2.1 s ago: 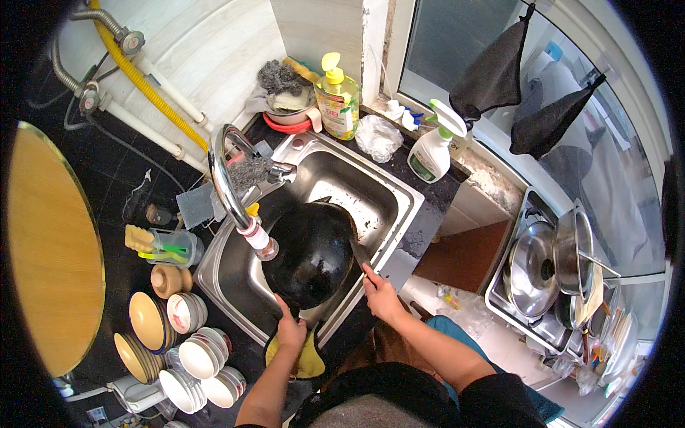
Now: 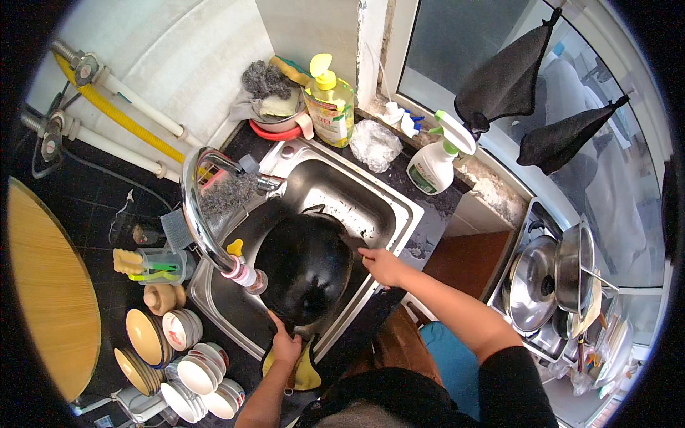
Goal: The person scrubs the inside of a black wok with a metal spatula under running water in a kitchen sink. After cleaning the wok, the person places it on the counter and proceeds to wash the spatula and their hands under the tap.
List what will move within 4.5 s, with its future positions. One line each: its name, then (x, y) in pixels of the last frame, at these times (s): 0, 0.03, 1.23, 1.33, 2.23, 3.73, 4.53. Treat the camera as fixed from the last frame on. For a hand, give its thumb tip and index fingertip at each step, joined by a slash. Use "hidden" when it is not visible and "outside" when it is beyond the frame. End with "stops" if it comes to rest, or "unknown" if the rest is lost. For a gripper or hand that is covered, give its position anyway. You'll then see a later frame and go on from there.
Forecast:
black wok with wooden handle: (304, 267) (305, 266) (303, 266) (303, 267) (308, 267) (294, 280) (298, 280)
metal spatula with black and yellow handle: (360, 248) (360, 243) (366, 248) (363, 242) (357, 230) (337, 282) (316, 277)
left hand: (295, 336)/(267, 312) (296, 336)/(268, 312) (294, 336)/(266, 311) (295, 336)/(266, 311) (298, 337)/(268, 312) (292, 349)/(276, 330) (306, 349)/(283, 330)
right hand: (365, 262)/(361, 252) (363, 258)/(360, 248) (371, 263)/(360, 252) (370, 257)/(362, 243) (366, 247)/(362, 237) (350, 302)/(345, 286) (328, 304)/(320, 282)

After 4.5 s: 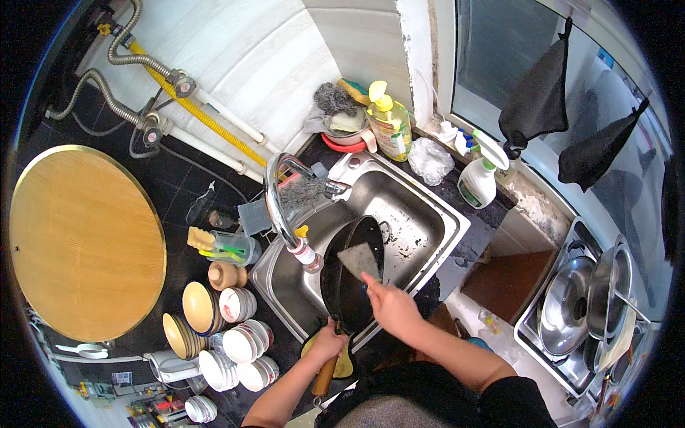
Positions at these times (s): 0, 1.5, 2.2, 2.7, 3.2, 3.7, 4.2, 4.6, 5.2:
black wok with wooden handle: (351, 276) (355, 276) (361, 277) (358, 280) (359, 282) (363, 284) (360, 288) (357, 291) (351, 291)
metal spatula with black and yellow handle: (365, 270) (366, 270) (390, 250) (379, 273) (391, 268) (393, 282) (400, 294) (405, 293) (399, 295)
left hand: (346, 338)/(329, 319) (354, 339)/(332, 315) (341, 336)/(325, 305) (337, 338)/(324, 308) (340, 340)/(327, 307) (341, 345)/(327, 313) (353, 340)/(327, 326) (347, 353)/(334, 340) (348, 348)/(339, 333)
right hand: (371, 294)/(367, 275) (384, 281)/(394, 274) (397, 247)/(413, 236) (386, 270)/(400, 258) (396, 265)/(410, 251) (401, 281)/(418, 270) (406, 292)/(421, 281) (412, 292)/(424, 282) (405, 296)/(417, 284)

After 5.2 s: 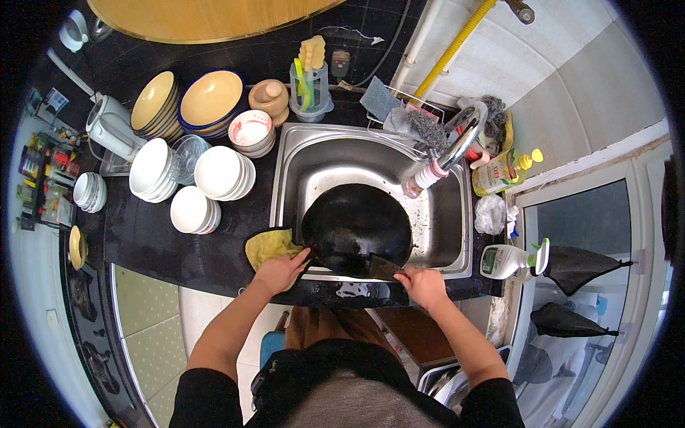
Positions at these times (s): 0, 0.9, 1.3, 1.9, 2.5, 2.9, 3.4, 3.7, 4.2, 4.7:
metal spatula with black and yellow handle: (391, 271) (385, 269) (383, 268) (391, 267) (381, 267) (370, 268) (368, 264) (348, 261) (348, 259) (355, 262)
right hand: (397, 276)/(410, 277) (395, 273)/(407, 274) (393, 272)/(406, 275) (400, 273)/(412, 274) (389, 273)/(403, 275) (377, 275)/(391, 278) (376, 273)/(389, 274) (358, 268)/(370, 269) (359, 266)/(370, 268) (367, 270)/(378, 270)

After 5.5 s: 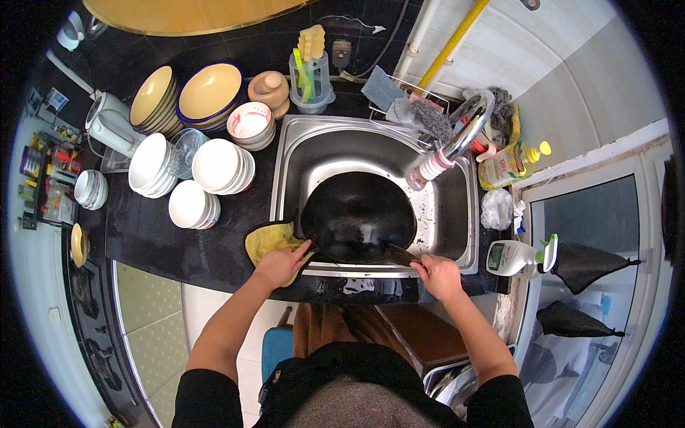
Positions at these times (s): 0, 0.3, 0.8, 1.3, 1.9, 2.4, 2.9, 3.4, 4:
metal spatula with black and yellow handle: (404, 258) (397, 261) (374, 262) (403, 261) (400, 261) (433, 265) (350, 275) (340, 267) (340, 269)
right hand: (415, 265)/(427, 268) (407, 267)/(419, 268) (385, 268)/(397, 268) (411, 267)/(425, 268) (407, 267)/(419, 269) (424, 281)/(438, 265) (336, 291)/(354, 276) (321, 275)/(345, 270) (323, 281)/(346, 272)

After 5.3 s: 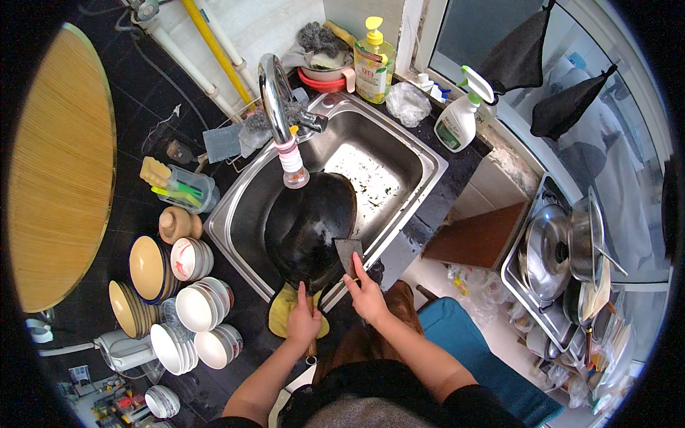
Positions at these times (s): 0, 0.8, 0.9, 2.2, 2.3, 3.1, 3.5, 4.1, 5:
metal spatula with black and yellow handle: (351, 261) (351, 267) (350, 267) (373, 247) (368, 253) (370, 240) (376, 236) (370, 243) (374, 217)
left hand: (315, 311)/(299, 283) (309, 306)/(279, 277) stops
right hand: (347, 279)/(358, 255) (347, 286)/(355, 265) (348, 286)/(355, 264) (369, 261)/(375, 241) (364, 268)/(371, 247) (365, 253)/(367, 237) (369, 244)/(371, 229) (367, 252)/(367, 235) (371, 221)/(368, 210)

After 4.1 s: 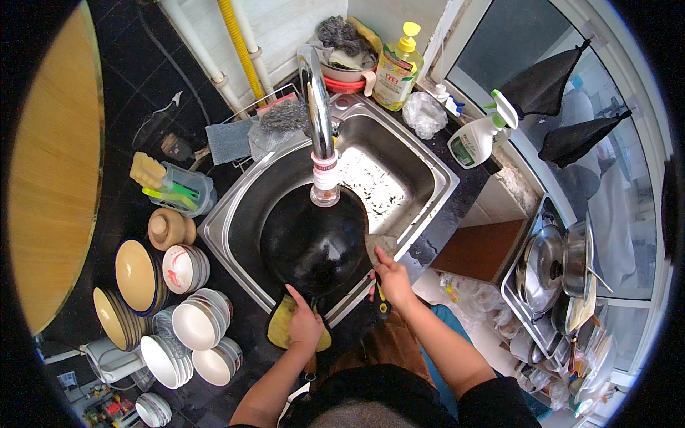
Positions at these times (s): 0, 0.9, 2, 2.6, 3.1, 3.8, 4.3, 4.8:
metal spatula with black and yellow handle: (380, 256) (383, 228) (381, 218) (371, 198) (368, 197) (360, 196) (355, 191) (357, 178)
right hand: (378, 266)/(376, 247) (381, 233)/(377, 221) (379, 226)/(372, 213) (370, 201)/(363, 196) (366, 194)/(360, 197) (353, 188)/(348, 190) (347, 187)/(338, 189) (358, 186)/(358, 187)

